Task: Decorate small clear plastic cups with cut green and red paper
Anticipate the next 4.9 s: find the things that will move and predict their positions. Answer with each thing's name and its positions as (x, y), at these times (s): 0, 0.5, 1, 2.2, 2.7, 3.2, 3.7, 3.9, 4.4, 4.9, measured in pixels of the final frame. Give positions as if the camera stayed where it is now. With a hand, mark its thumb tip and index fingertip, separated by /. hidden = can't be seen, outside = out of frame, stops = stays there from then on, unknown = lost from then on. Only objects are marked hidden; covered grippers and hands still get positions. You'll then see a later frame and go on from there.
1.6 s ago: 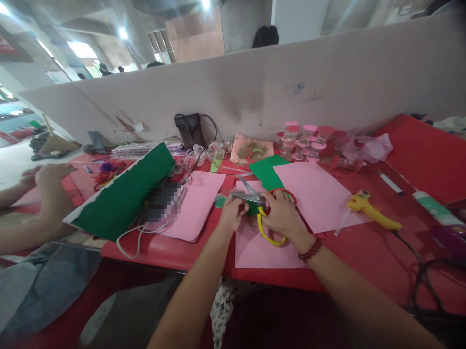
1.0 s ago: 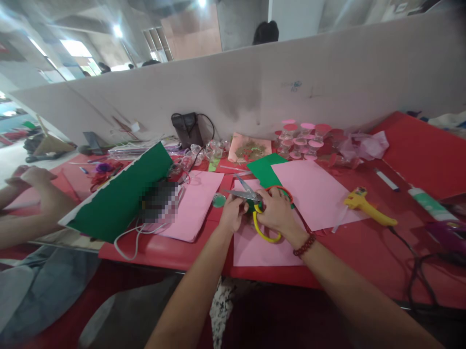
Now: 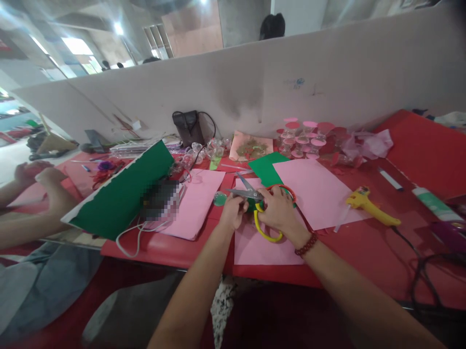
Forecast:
scissors with yellow and red handles: (260, 198) (260, 198) (259, 198) (267, 190) (268, 192) (266, 197) (281, 182) (301, 184) (306, 185) (308, 186)
small clear plastic cup: (241, 198) (241, 197) (241, 197) (243, 197) (236, 194) (239, 196) (241, 198) (240, 197) (240, 194) (251, 195)
left hand: (245, 201)/(240, 194) (246, 201)/(242, 195) (245, 201)/(240, 196) (249, 201)/(245, 197) (241, 197)/(237, 194) (247, 199)/(242, 196) (246, 200)/(243, 195) (246, 198)/(242, 190) (242, 190)/(244, 187) (251, 194)/(250, 191)
right hand: (262, 210)/(259, 193) (261, 210)/(258, 193) (261, 209)/(258, 192) (266, 200)/(266, 185) (270, 202)/(267, 188) (268, 204)/(263, 191) (280, 192)/(281, 180) (297, 190)/(304, 183) (305, 188)/(310, 183) (256, 189)/(256, 194)

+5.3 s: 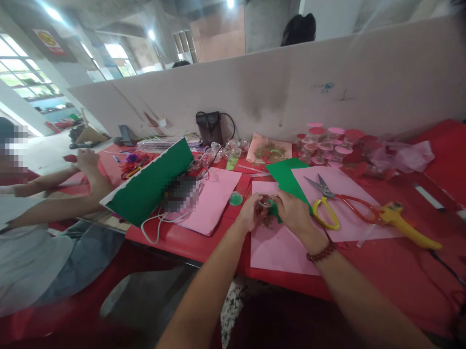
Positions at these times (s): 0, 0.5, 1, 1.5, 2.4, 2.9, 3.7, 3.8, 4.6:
small clear plastic cup: (266, 203) (263, 200) (261, 199) (263, 201) (265, 202) (261, 200) (261, 200) (261, 199) (258, 191)
left hand: (263, 197)/(267, 198) (261, 196)/(264, 196) (262, 196)/(263, 193) (265, 198)/(265, 195) (264, 195)/(264, 199) (260, 191)/(261, 195) (260, 189)/(262, 195) (258, 186)/(263, 194) (250, 183)/(258, 182)
right hand: (275, 197)/(274, 201) (283, 190)/(283, 198) (274, 203)/(273, 192) (274, 202)/(271, 190) (280, 197)/(275, 188) (272, 203)/(270, 195) (275, 199)/(272, 205) (279, 196)/(275, 200) (324, 202)/(337, 196)

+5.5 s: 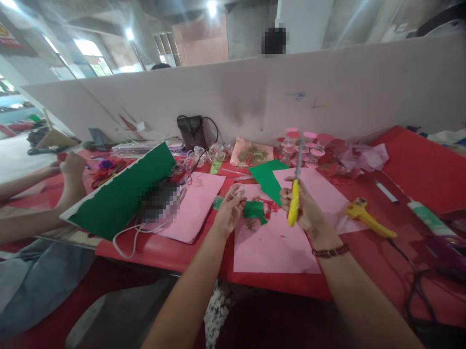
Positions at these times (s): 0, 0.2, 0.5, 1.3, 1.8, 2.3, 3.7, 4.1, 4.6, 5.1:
scissors with yellow and red handles: (296, 182) (287, 186) (271, 195) (265, 203) (266, 201) (264, 205) stops
left hand: (242, 195)/(239, 188) (243, 194)/(239, 187) (244, 195)/(240, 188) (243, 204)/(238, 198) (246, 206)/(242, 199) (244, 205)/(240, 200) (246, 203)/(239, 199) (244, 204)/(239, 195) (243, 204)/(237, 199) (242, 205)/(237, 198)
right hand: (286, 193)/(285, 181) (286, 189)/(280, 179) (271, 208)/(272, 191) (266, 214)/(264, 197) (262, 213)/(265, 196) (261, 216)/(262, 199) (263, 212)/(261, 200) (265, 210)/(262, 204) (262, 213)/(265, 199) (265, 213)/(264, 199)

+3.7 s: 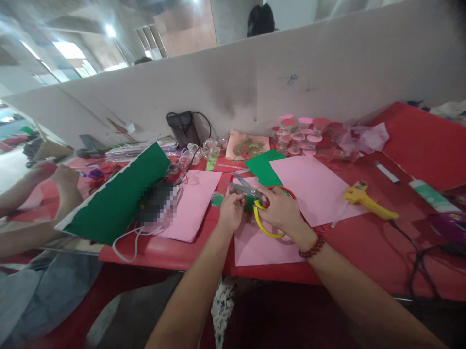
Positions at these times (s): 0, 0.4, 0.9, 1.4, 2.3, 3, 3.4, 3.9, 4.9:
scissors with yellow and red handles: (259, 196) (260, 196) (262, 195) (260, 198) (261, 197) (296, 181) (299, 184) stops
small clear plastic cup: (237, 193) (236, 192) (235, 194) (234, 194) (237, 197) (233, 194) (240, 191) (254, 196) (243, 189)
left hand: (242, 197)/(236, 194) (241, 199)/(235, 190) (240, 199)/(233, 194) (238, 200)/(233, 193) (241, 201)/(236, 195) (233, 189)/(235, 188) (231, 182)/(241, 183) (249, 194)/(250, 188) (235, 184)/(241, 180)
right hand: (261, 204)/(258, 192) (263, 202)/(259, 197) (260, 206)/(263, 191) (263, 205)/(261, 192) (266, 206)/(259, 192) (294, 188)/(301, 181) (292, 183)/(294, 180) (263, 192)/(259, 184) (352, 196)/(357, 189)

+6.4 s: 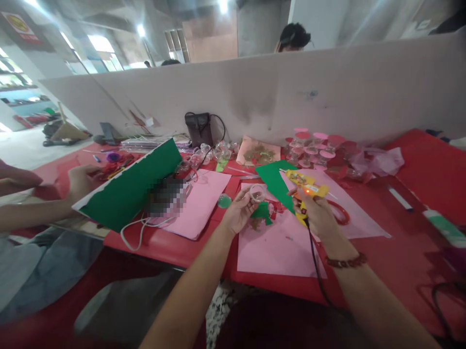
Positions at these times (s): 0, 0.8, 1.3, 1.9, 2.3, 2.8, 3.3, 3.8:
small clear plastic cup: (257, 194) (246, 194) (245, 192) (252, 199) (244, 197) stops
yellow hot glue gun: (306, 188) (306, 194) (303, 195) (295, 197) (290, 201) (288, 203) stops
left hand: (251, 195)/(252, 188) (254, 197)/(251, 189) (246, 194)/(244, 190) (261, 204)/(254, 194) (252, 204)/(248, 191) stops
right hand: (298, 190)/(294, 196) (291, 196)/(292, 201) (291, 197)/(289, 199) (288, 199)/(283, 208) (280, 205)/(282, 213) (276, 207)/(281, 215) stops

